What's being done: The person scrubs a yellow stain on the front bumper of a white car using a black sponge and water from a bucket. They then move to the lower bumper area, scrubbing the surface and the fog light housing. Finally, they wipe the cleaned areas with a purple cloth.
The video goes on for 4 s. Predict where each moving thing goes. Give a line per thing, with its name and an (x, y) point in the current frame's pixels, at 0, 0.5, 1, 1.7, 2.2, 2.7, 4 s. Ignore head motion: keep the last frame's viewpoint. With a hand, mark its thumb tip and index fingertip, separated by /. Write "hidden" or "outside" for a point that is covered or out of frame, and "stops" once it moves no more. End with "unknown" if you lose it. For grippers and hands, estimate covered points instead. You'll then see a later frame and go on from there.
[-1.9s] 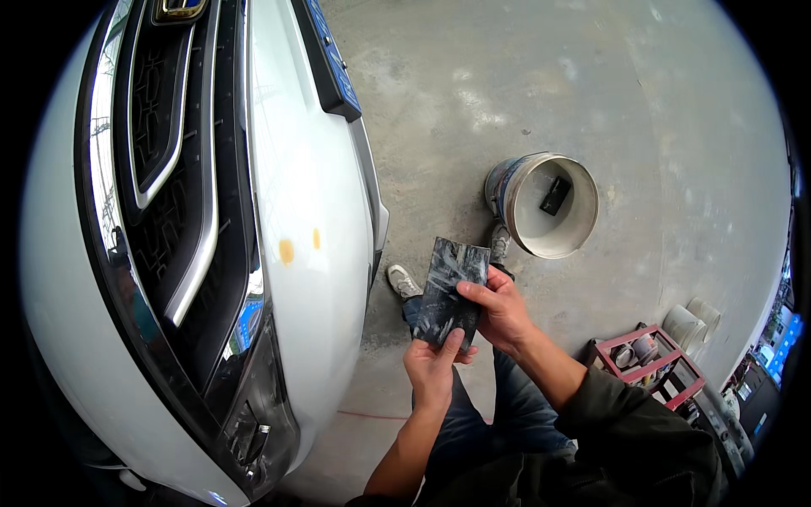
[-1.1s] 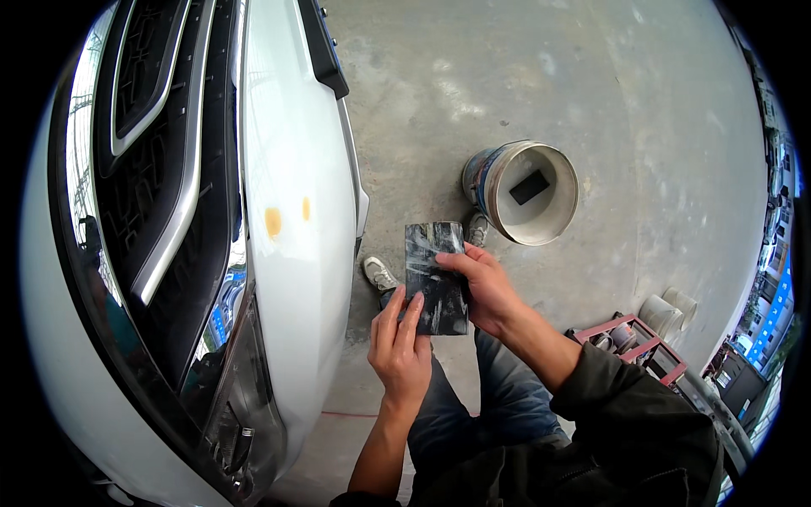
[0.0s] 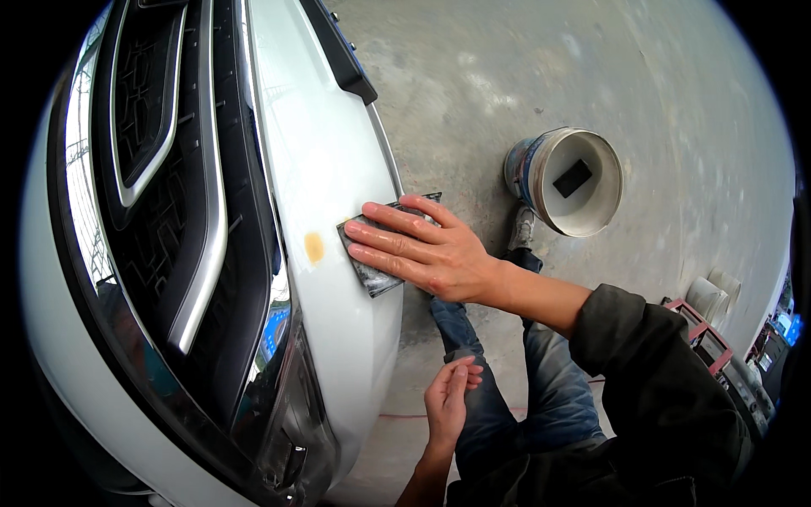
black sandpaper sheet: (384, 245) (372, 242) (369, 249) (385, 270) (382, 267) (434, 227) (377, 220)
right hand: (397, 260)/(353, 245) (381, 271)/(341, 237) (378, 280)/(340, 242) (384, 289)/(346, 254) (380, 281)/(343, 250) (433, 247)/(414, 226) (336, 246)/(365, 227)

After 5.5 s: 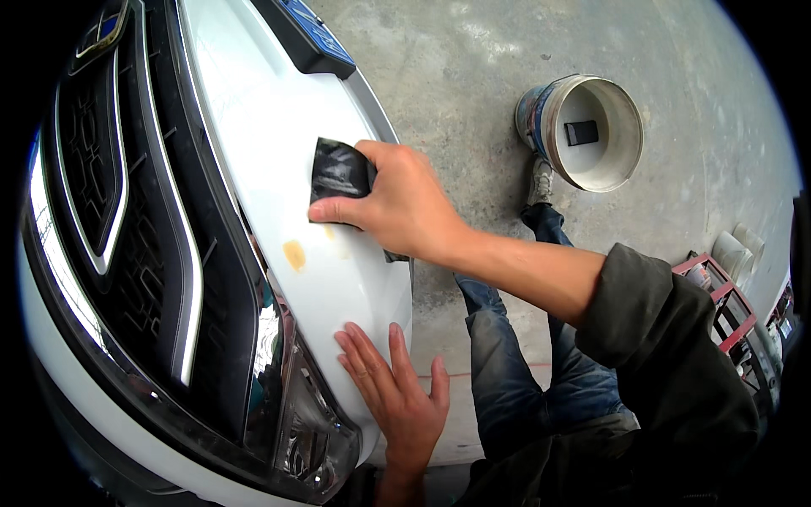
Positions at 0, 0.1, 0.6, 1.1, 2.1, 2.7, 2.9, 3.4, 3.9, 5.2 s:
black sandpaper sheet: (345, 180) (353, 189) (422, 169) (345, 188) (418, 181) (350, 212) (359, 219) (348, 229) (356, 205) (342, 236)
left hand: (435, 361)/(391, 324) (434, 361)/(389, 322) (407, 266)/(357, 206) (432, 331)/(384, 278) (406, 291)/(347, 233) (403, 323)/(349, 286) (408, 337)/(352, 296) (422, 361)/(366, 321) (425, 361)/(378, 320) unknown
right hand: (318, 227)/(355, 196) (326, 234)/(359, 204) (382, 191)/(401, 189) (318, 232)/(355, 208) (385, 206)/(402, 202) (346, 249)/(305, 245) (347, 261)/(305, 250) (348, 264)/(300, 245) (339, 225)/(363, 205) (312, 263)/(344, 236)

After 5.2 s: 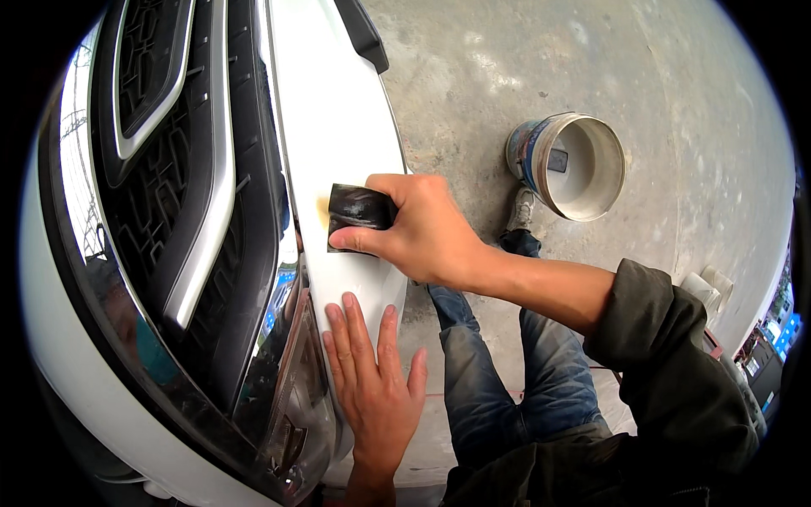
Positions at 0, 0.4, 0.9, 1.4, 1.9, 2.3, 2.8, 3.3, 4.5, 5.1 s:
black sandpaper sheet: (361, 215) (334, 198) (437, 172) (556, 179) (558, 188) (492, 199) (457, 218) (395, 185) (355, 180) (358, 162)
right hand: (328, 237)/(361, 217) (312, 234)/(347, 215) (435, 187)/(449, 178) (552, 182)/(553, 177) (560, 183)/(560, 180) (511, 206)/(515, 193) (458, 220)/(454, 210) (354, 189)/(378, 178) (325, 205)/(365, 192) (321, 185)/(352, 176)

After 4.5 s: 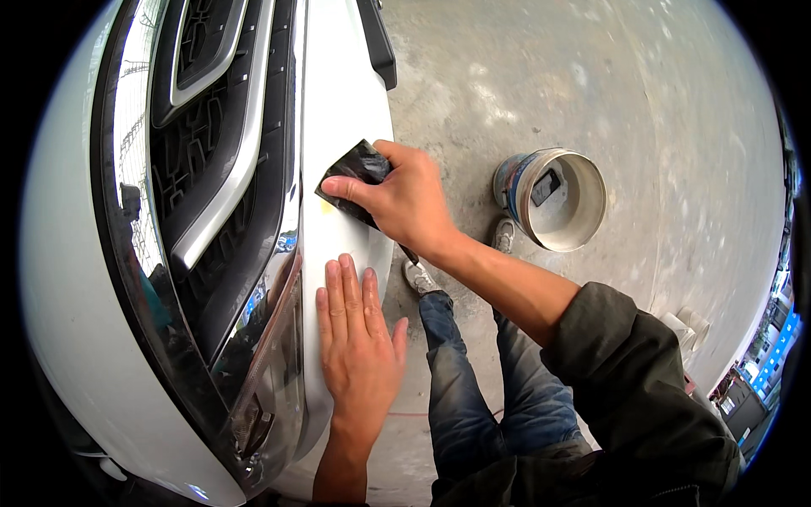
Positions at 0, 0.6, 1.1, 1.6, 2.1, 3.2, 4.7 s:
black sandpaper sheet: (359, 181) (364, 165) (359, 202) (361, 202) (366, 197) (356, 203) (353, 176)
right hand: (328, 200)/(365, 194) (327, 180)/(355, 178) (321, 208)/(359, 199) (323, 208)/(355, 194) (326, 203)/(356, 193) (324, 199)/(354, 190) (320, 186)/(344, 185)

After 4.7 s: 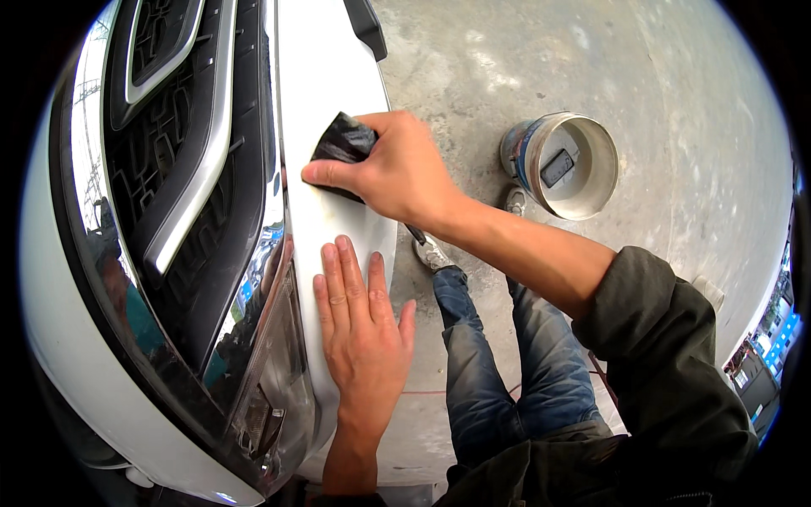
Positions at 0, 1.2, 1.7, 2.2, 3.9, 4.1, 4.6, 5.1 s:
black sandpaper sheet: (342, 155) (347, 179) (405, 181) (353, 166) (388, 172) (381, 171) (363, 157) (370, 172)
left hand: (404, 310)/(373, 256) (402, 313)/(372, 258) (394, 282)/(358, 220) (393, 313)/(361, 252) (393, 319)/(371, 269) (390, 323)/(376, 276) (389, 327)/(376, 280) (388, 333)/(375, 289)
right hand: (306, 169)/(334, 165) (304, 200)/(345, 178) (366, 185)/(386, 177) (314, 173)/(345, 165) (364, 177)/(334, 160) (350, 204)/(323, 183) (332, 209)/(298, 165) (355, 228)/(312, 197)

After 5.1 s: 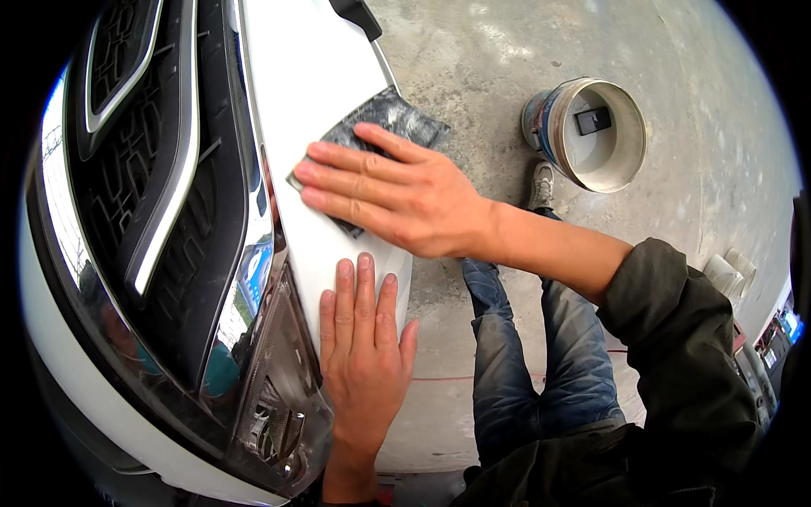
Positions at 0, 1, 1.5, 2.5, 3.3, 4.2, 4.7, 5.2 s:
black sandpaper sheet: (367, 155) (377, 167) (480, 199) (490, 182) (378, 167) (441, 183) (430, 164) (345, 162)
left hand: (407, 327)/(388, 282) (407, 332)/(389, 284) (417, 306)/(374, 244) (402, 258)/(358, 184) (407, 318)/(373, 250) (385, 244)/(346, 161) (400, 241)/(356, 165) unknown
right hand: (358, 217)/(306, 190) (357, 225)/(312, 197) (477, 228)/(446, 198) (489, 207)/(463, 170) (337, 174)/(358, 148) (402, 176)/(425, 170) (385, 159)/(412, 152) (302, 177)/(349, 148)

